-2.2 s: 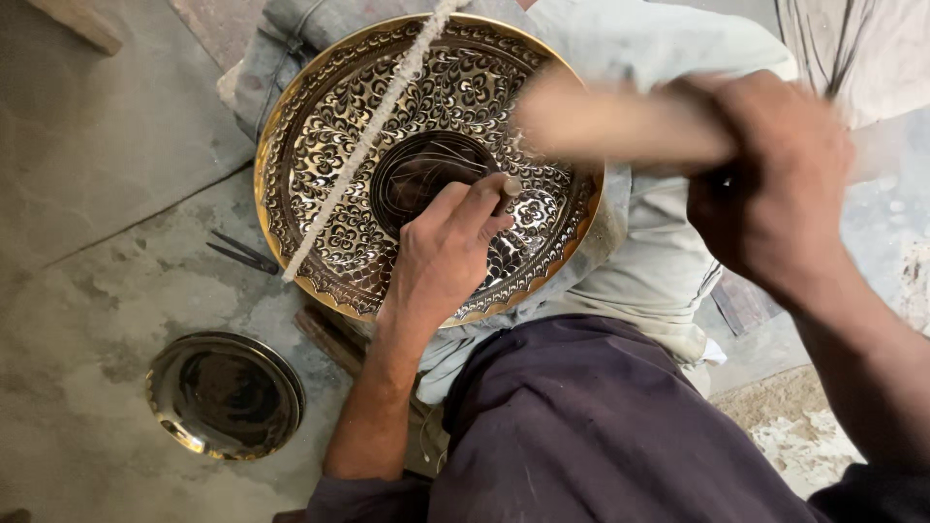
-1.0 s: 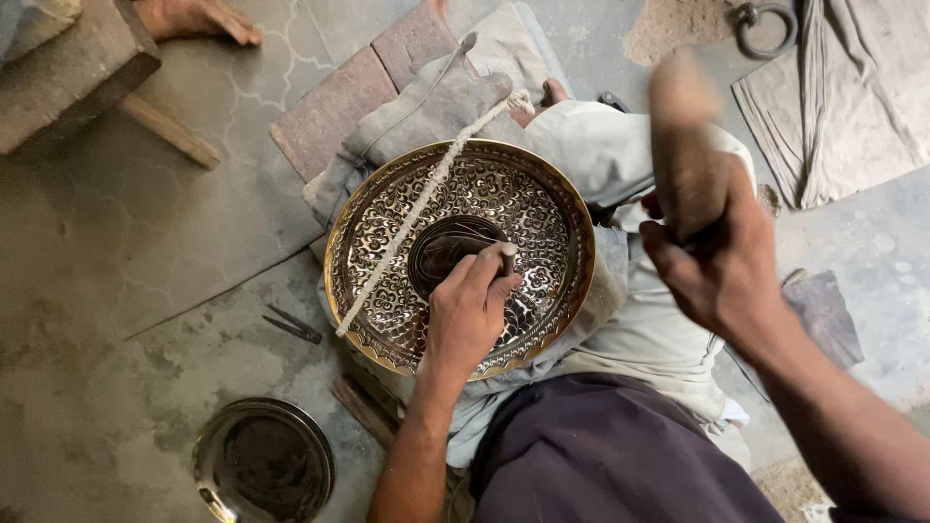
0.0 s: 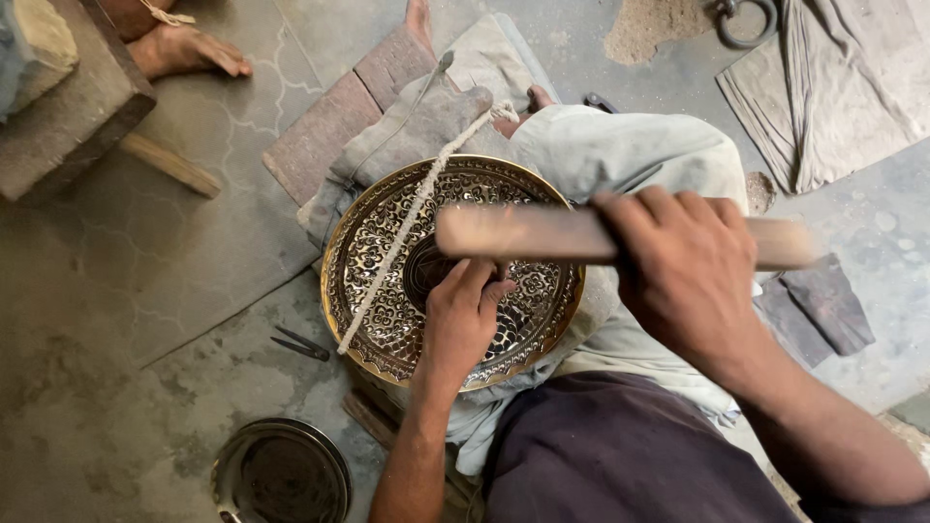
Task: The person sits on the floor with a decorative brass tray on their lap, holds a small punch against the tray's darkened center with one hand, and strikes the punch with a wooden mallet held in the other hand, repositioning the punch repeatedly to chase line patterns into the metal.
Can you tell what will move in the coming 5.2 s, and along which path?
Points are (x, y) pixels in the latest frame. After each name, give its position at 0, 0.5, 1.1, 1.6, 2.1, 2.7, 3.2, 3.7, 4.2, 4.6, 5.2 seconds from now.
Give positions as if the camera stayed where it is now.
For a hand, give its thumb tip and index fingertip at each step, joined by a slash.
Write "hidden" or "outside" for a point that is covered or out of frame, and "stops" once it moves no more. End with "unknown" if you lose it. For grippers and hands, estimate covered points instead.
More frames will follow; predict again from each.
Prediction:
small metal punch: (501, 269) (496, 271) (497, 277) (392, 342) (452, 325) (452, 321) (454, 324) (466, 329) (464, 324) (467, 329) (470, 320)
flat wooden mallet: (622, 237) (635, 259) (582, 252) (710, 274) (661, 278) (589, 267) (567, 261) (572, 291) (580, 290) (585, 296) (587, 281)
left hand: (512, 277)/(503, 252) (506, 283)/(495, 265) (508, 291)/(496, 267) (429, 344)/(408, 332) (473, 333)/(454, 308) (474, 329)/(454, 313) (477, 329)/(457, 318) (480, 329)/(464, 323) (484, 330)/(465, 319) stops
right hand: (617, 247)/(602, 201) (634, 277)/(621, 230) (602, 278)/(595, 229) (678, 327)/(720, 299) (662, 337)/(685, 271) (618, 291)/(565, 239) (628, 297)/(574, 231) (633, 301)/(569, 242) (633, 288)/(579, 243) (645, 298)/(581, 257) (646, 294)/(597, 254)

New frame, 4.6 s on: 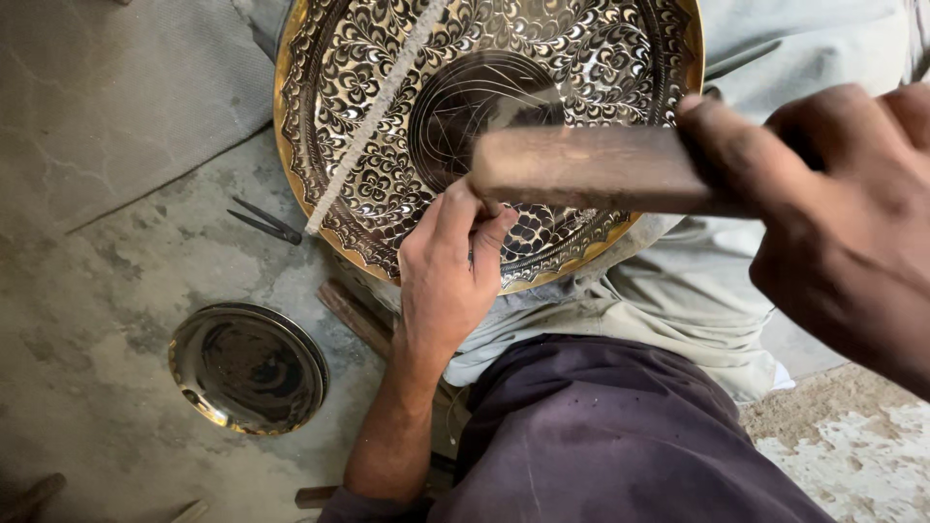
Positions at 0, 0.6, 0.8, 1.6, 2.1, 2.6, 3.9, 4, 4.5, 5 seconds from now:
small metal punch: (490, 208) (496, 195) (504, 188) (492, 188) (491, 191) (491, 191) (503, 189) (505, 195) (513, 193) (520, 168)
flat wooden mallet: (683, 171) (686, 150) (705, 131) (721, 100) (698, 94) (699, 109) (772, 113) (693, 154) (703, 165) (754, 119)
left hand: (513, 209)/(491, 185) (512, 206)/(496, 185) (516, 201)/(500, 164) (514, 199)/(491, 173) (514, 200)/(492, 178) (515, 201)/(493, 174) (521, 199)/(505, 170) (518, 200)/(506, 171) (524, 202)/(516, 157) (529, 194)/(521, 145)
right hand: (777, 183)/(704, 102) (775, 178)/(723, 104) (773, 150)/(718, 81) (811, 125)/(762, 43) (782, 122)/(752, 19) (810, 125)/(705, 49) (742, 151)/(716, 81) (750, 155)/(724, 82) (791, 159)/(748, 84) (776, 178)/(778, 87)

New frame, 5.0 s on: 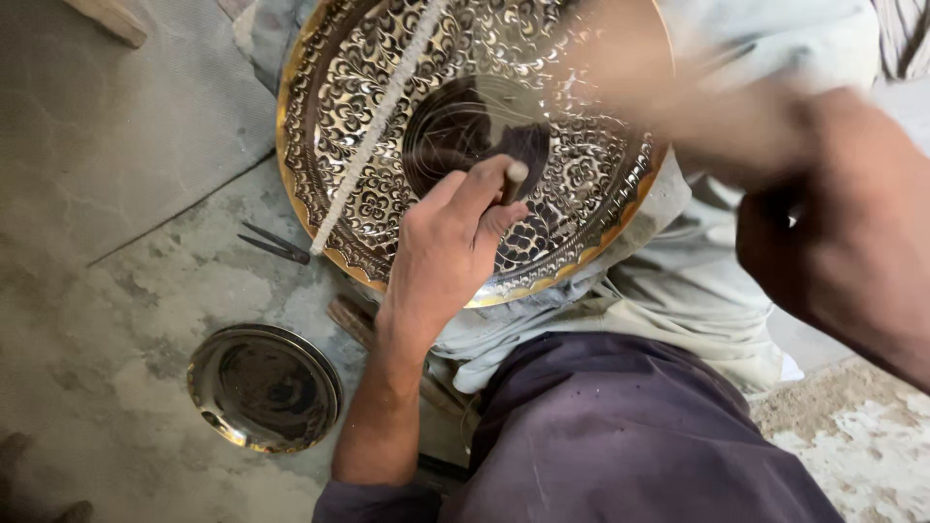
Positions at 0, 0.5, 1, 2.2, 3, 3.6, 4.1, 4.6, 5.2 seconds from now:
engraved brass tray: (475, 139) (475, 139) (475, 139) (475, 139) (475, 139) (475, 139) (469, 125) (471, 123) (483, 119)
small metal punch: (513, 182) (535, 179) (529, 188) (552, 193) (560, 200) (570, 178) (342, 267) (353, 266) (410, 296)
flat wooden mallet: (727, 123) (797, 119) (712, 128) (823, 152) (708, 252) (747, 246) (812, 74) (704, 140) (874, 62)
left hand: (523, 205)/(512, 160) (540, 203)/(539, 158) (531, 208)/(531, 172) (539, 216)/(559, 170) (537, 219)/(570, 176) (544, 203)/(563, 166) (373, 274)/(340, 261) (394, 264)/(369, 259) (449, 295)/(416, 285)
right hand: (753, 177)/(745, 94) (768, 187)/(785, 71) (733, 187)/(770, 117) (728, 234)/(773, 163) (726, 298)/(756, 226) (764, 288)/(774, 241) (686, 123)/(704, 78) (595, 185)/(620, 152) (758, 160)/(794, 113)

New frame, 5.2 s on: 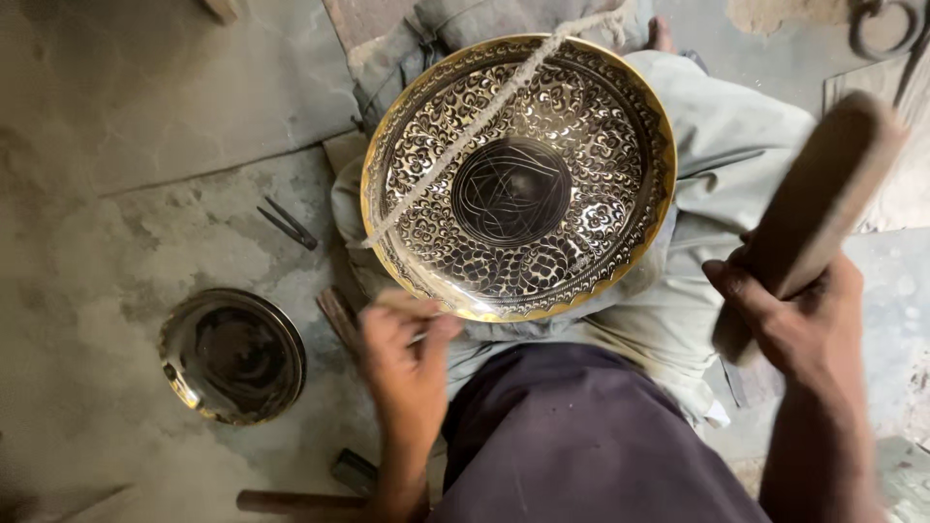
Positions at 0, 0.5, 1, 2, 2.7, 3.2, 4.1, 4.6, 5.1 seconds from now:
small metal punch: (414, 307) (522, 258) (522, 262) (531, 274) (528, 276) (516, 261) (529, 260) stops
flat wooden mallet: (806, 225) (682, 205) (654, 190) (656, 222) (663, 232) (648, 196) (698, 169) (654, 192) (690, 211)
left hand: (447, 314)/(421, 298) (540, 273)/(522, 249) (541, 278)/(524, 256) (542, 282)/(527, 255) (540, 279)/(527, 256) (536, 274)/(516, 252) (539, 273)/(529, 250) stops
right hand: (714, 273)/(747, 245) (745, 215)/(700, 153) (704, 224)/(668, 163) (711, 217)/(679, 175) (729, 237)/(685, 183) (694, 211)/(670, 141) (718, 228)/(677, 180) (694, 217)/(668, 168) (705, 232)/(668, 188)

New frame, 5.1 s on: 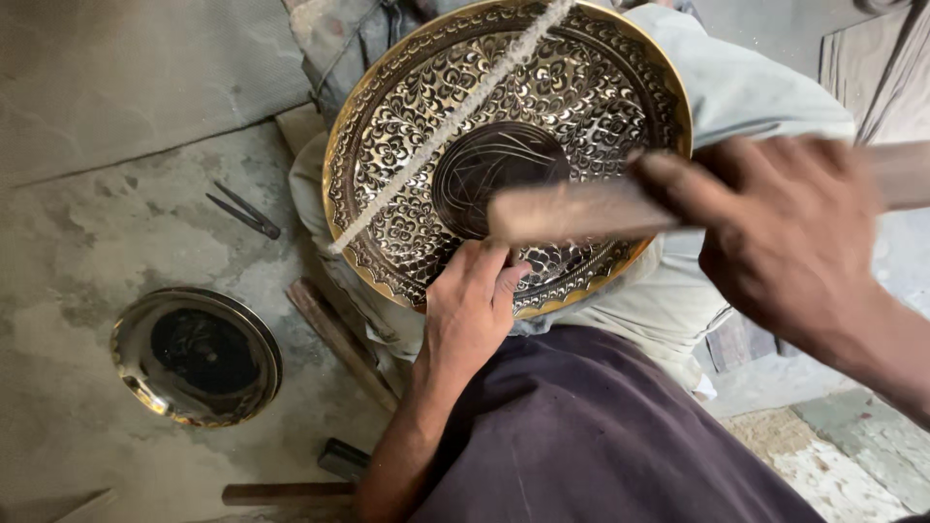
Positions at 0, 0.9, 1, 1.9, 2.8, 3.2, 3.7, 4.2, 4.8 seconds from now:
small metal punch: (513, 254) (516, 257) (519, 248) (494, 251) (495, 255) (496, 254) (503, 265) (504, 255) (507, 267)
flat wooden mallet: (697, 193) (688, 227) (682, 195) (635, 204) (616, 191) (624, 193) (636, 214) (622, 203) (651, 230)
left hand: (526, 261)/(515, 231) (525, 264)/(516, 231) (525, 263)/(517, 231) (518, 258)/(497, 247) (518, 271)/(496, 252) (521, 274)/(496, 259) (520, 272)/(498, 262) (522, 274)/(502, 253) (521, 275)/(507, 244)
right hand: (711, 215)/(675, 168) (729, 242)/(704, 197) (733, 248)/(697, 179) (723, 224)/(662, 161) (681, 205)/(648, 138) (696, 221)/(672, 149) (694, 230)/(675, 165) (690, 221)/(672, 160) (730, 233)/(693, 179)

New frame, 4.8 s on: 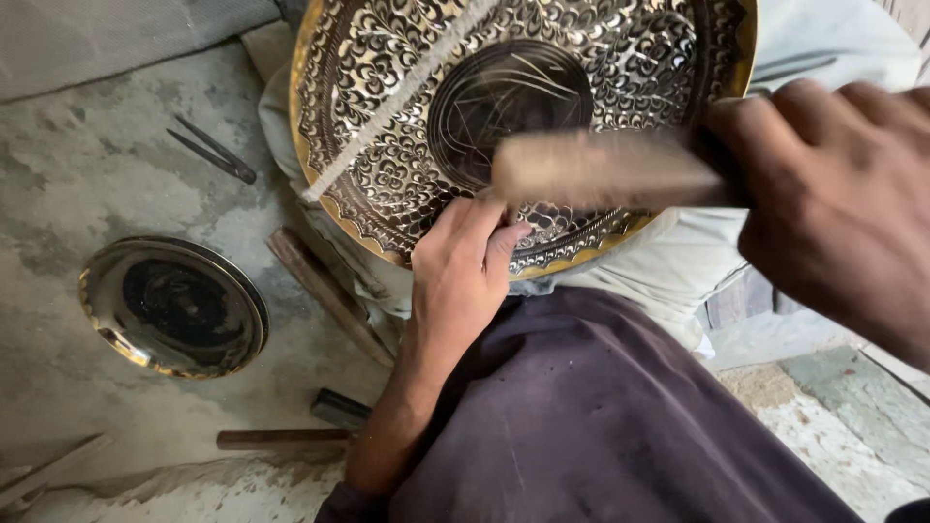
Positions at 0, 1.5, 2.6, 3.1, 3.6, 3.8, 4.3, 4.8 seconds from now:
engraved brass tray: (517, 105) (517, 105) (478, 93) (470, 111) stops
small metal punch: (509, 214) (293, 168) (270, 167) (237, 256) (472, 207) (550, 196) (583, 196) (579, 197)
flat wooden mallet: (690, 170) (687, 357) (630, 374) (630, 374) (644, 296) (765, 298) (866, 199) (833, 197)
left hand: (523, 223)/(509, 188) (335, 185)/(288, 149) (302, 157)/(275, 140) (288, 244)/(254, 226) (501, 241)/(487, 210) (554, 232)/(560, 182) (565, 231)/(587, 186) (560, 229)/(578, 191)
right hand: (766, 178)/(732, 112) (674, 230)/(697, 188) (542, 162)/(686, 33) (703, 180)/(713, 159) (626, 301)/(650, 249) (714, 315)/(752, 259) (730, 268)/(778, 213) (747, 254)/(785, 186)

